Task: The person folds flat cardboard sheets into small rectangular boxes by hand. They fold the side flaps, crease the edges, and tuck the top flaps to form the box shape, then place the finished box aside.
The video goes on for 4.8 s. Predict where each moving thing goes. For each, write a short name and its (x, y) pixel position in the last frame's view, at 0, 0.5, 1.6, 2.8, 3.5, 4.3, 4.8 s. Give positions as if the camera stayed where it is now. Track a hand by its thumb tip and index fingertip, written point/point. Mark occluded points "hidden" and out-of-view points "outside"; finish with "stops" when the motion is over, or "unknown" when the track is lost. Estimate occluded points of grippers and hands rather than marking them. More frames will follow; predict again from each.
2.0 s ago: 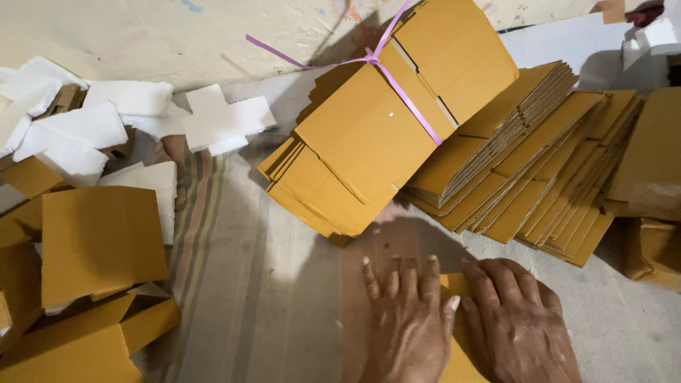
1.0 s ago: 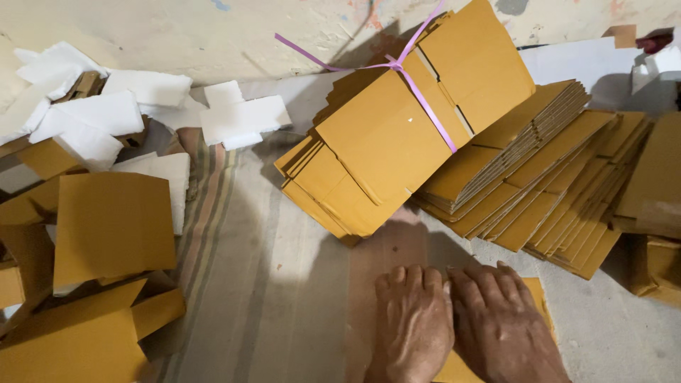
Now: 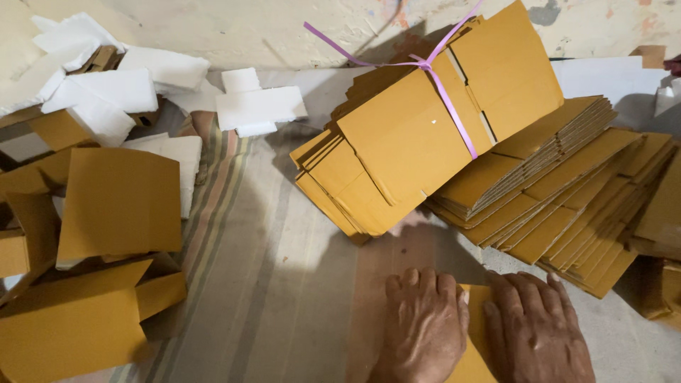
left hand: (466, 296)/(445, 295) (477, 302)/(444, 294) (467, 297)/(442, 295) (480, 315)/(423, 267) (459, 291)/(424, 268) (469, 301)/(430, 275) (429, 277)/(403, 250)
right hand: (485, 301)/(495, 273) (489, 310)/(504, 277) (486, 306)/(501, 276) (489, 315)/(520, 277) (513, 300)/(518, 274) (485, 312)/(511, 270) (496, 309)/(502, 269)

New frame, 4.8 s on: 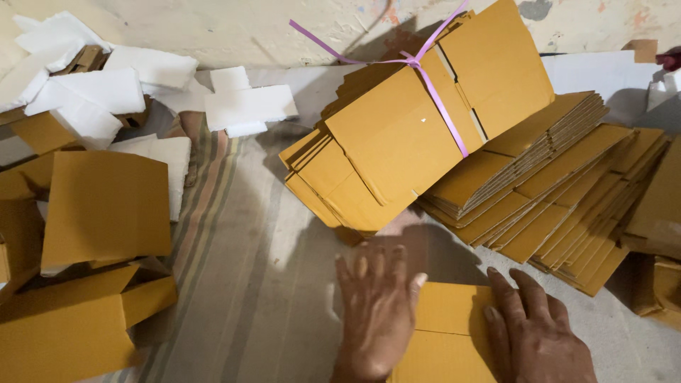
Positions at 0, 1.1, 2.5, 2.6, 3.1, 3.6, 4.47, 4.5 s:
left hand: (422, 276)/(397, 249) (480, 320)/(467, 267) (470, 306)/(448, 263) (461, 303)/(439, 262) (452, 294)/(429, 258) (457, 305)/(432, 287) (457, 299)/(431, 286) (458, 297)/(431, 284)
right hand: (490, 307)/(496, 267) (486, 314)/(493, 275) (473, 319)/(479, 274) (479, 317)/(485, 271) (475, 320)/(480, 270) (478, 323)/(486, 273) (468, 326)/(475, 277) (466, 329)/(472, 279)

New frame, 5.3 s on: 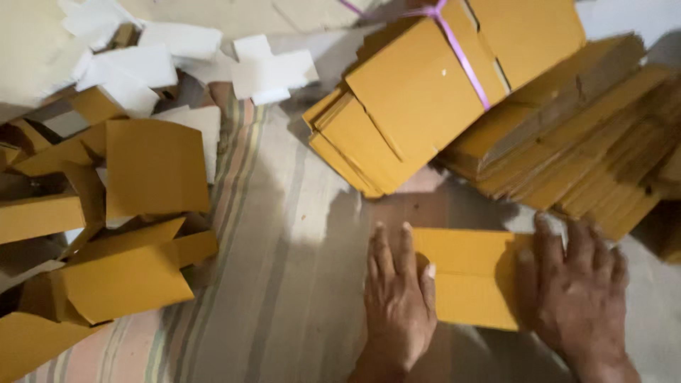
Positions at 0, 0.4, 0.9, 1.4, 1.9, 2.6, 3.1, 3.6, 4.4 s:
small mustard-yellow cardboard box: (481, 277) (477, 274) (479, 273) (474, 270) (471, 268) (465, 261) stops
left hand: (432, 266)/(405, 227) (439, 272)/(418, 227) (435, 285)/(423, 240) (437, 294)/(420, 248) (446, 286)/(425, 240) (457, 213)/(440, 216) (440, 234)/(413, 224) (438, 226)/(414, 225) (425, 257)/(400, 216)
right hand: (517, 256)/(539, 211) (496, 271)/(523, 224) (501, 281)/(529, 235) (481, 295)/(506, 238) (497, 290)/(532, 235) (484, 222)/(496, 216) (477, 241)/(510, 231) (480, 236)/(511, 237) (479, 260)/(507, 219)

